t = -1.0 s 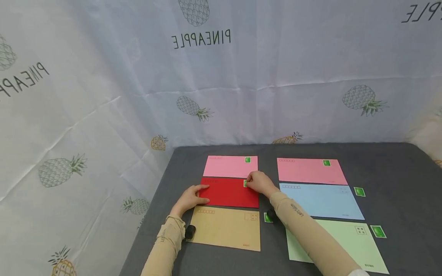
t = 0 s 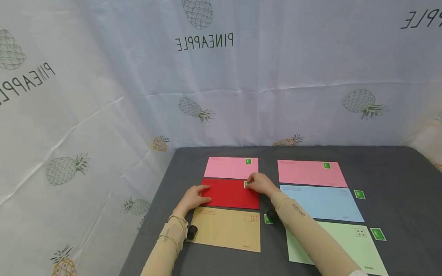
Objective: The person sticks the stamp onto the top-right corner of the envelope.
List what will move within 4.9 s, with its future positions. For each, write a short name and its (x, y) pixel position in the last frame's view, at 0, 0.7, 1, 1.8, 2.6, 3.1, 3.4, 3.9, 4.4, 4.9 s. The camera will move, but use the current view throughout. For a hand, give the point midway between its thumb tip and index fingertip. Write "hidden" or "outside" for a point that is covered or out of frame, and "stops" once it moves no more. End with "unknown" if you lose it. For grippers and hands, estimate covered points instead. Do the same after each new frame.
left hand: (210, 195) (223, 191) (234, 187) (262, 187) (281, 196) (288, 201) stops
right hand: (248, 187) (252, 183) (257, 181) (280, 181) (307, 187) (327, 191) (339, 193) (359, 197) (368, 195) (368, 196)

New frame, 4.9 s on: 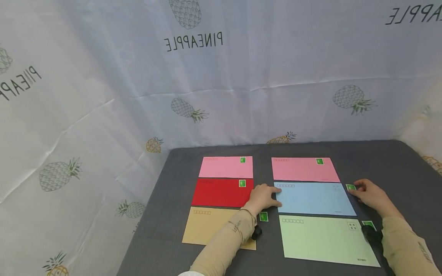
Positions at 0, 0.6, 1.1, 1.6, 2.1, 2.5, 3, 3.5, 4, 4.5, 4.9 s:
green postage stamp: (352, 189) (352, 189) (355, 189) (348, 187) (335, 188) (330, 187) stops
right hand: (359, 190) (361, 192) (362, 192) (354, 186) (339, 186) (335, 186) stops

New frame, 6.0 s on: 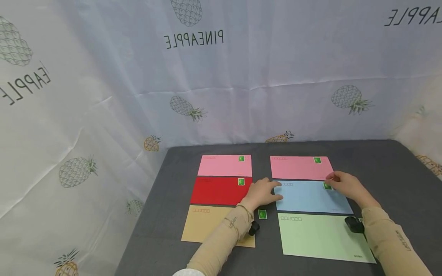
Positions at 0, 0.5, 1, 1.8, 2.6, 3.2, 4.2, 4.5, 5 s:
left hand: (283, 193) (272, 192) (257, 194) (236, 212) (213, 224) (207, 225) (202, 223) stops
right hand: (329, 182) (319, 180) (305, 181) (286, 192) (267, 212) (265, 212) (265, 215) (265, 215) (261, 214)

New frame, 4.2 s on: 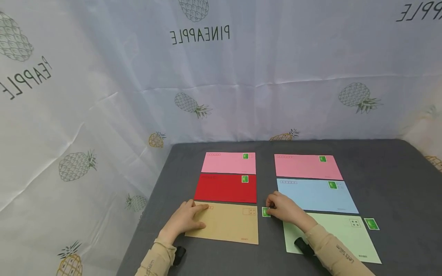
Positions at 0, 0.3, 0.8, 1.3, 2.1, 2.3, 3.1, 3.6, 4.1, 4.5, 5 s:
green postage stamp: (266, 212) (266, 212) (262, 210) (252, 210) (245, 211) stops
left hand: (205, 220) (206, 220) (206, 219) (206, 219) (206, 219) (205, 219) (205, 218) (205, 218) (205, 218) (207, 217) (217, 213)
right hand: (269, 213) (269, 213) (264, 212) (253, 211) (246, 212) (246, 212) (246, 211) (247, 213) (246, 213) (246, 214) (254, 209)

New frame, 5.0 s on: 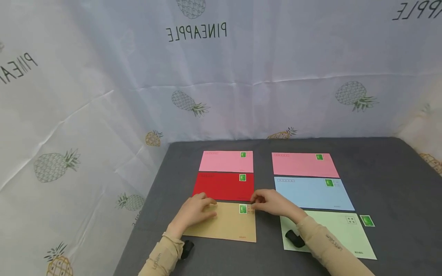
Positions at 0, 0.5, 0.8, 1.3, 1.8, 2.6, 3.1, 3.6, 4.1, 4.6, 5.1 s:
green postage stamp: (367, 221) (367, 221) (367, 221) (367, 221) (367, 221) (367, 221) (367, 221) (367, 221) (369, 222) (368, 219) (350, 219)
left hand: (215, 213) (232, 209) (249, 208) (267, 212) (282, 220) (291, 226) (288, 222) stops
right hand: (252, 208) (268, 209) (281, 209) (311, 209) (334, 211) (355, 214) (361, 214) (366, 218) (369, 221) (370, 215) (353, 216)

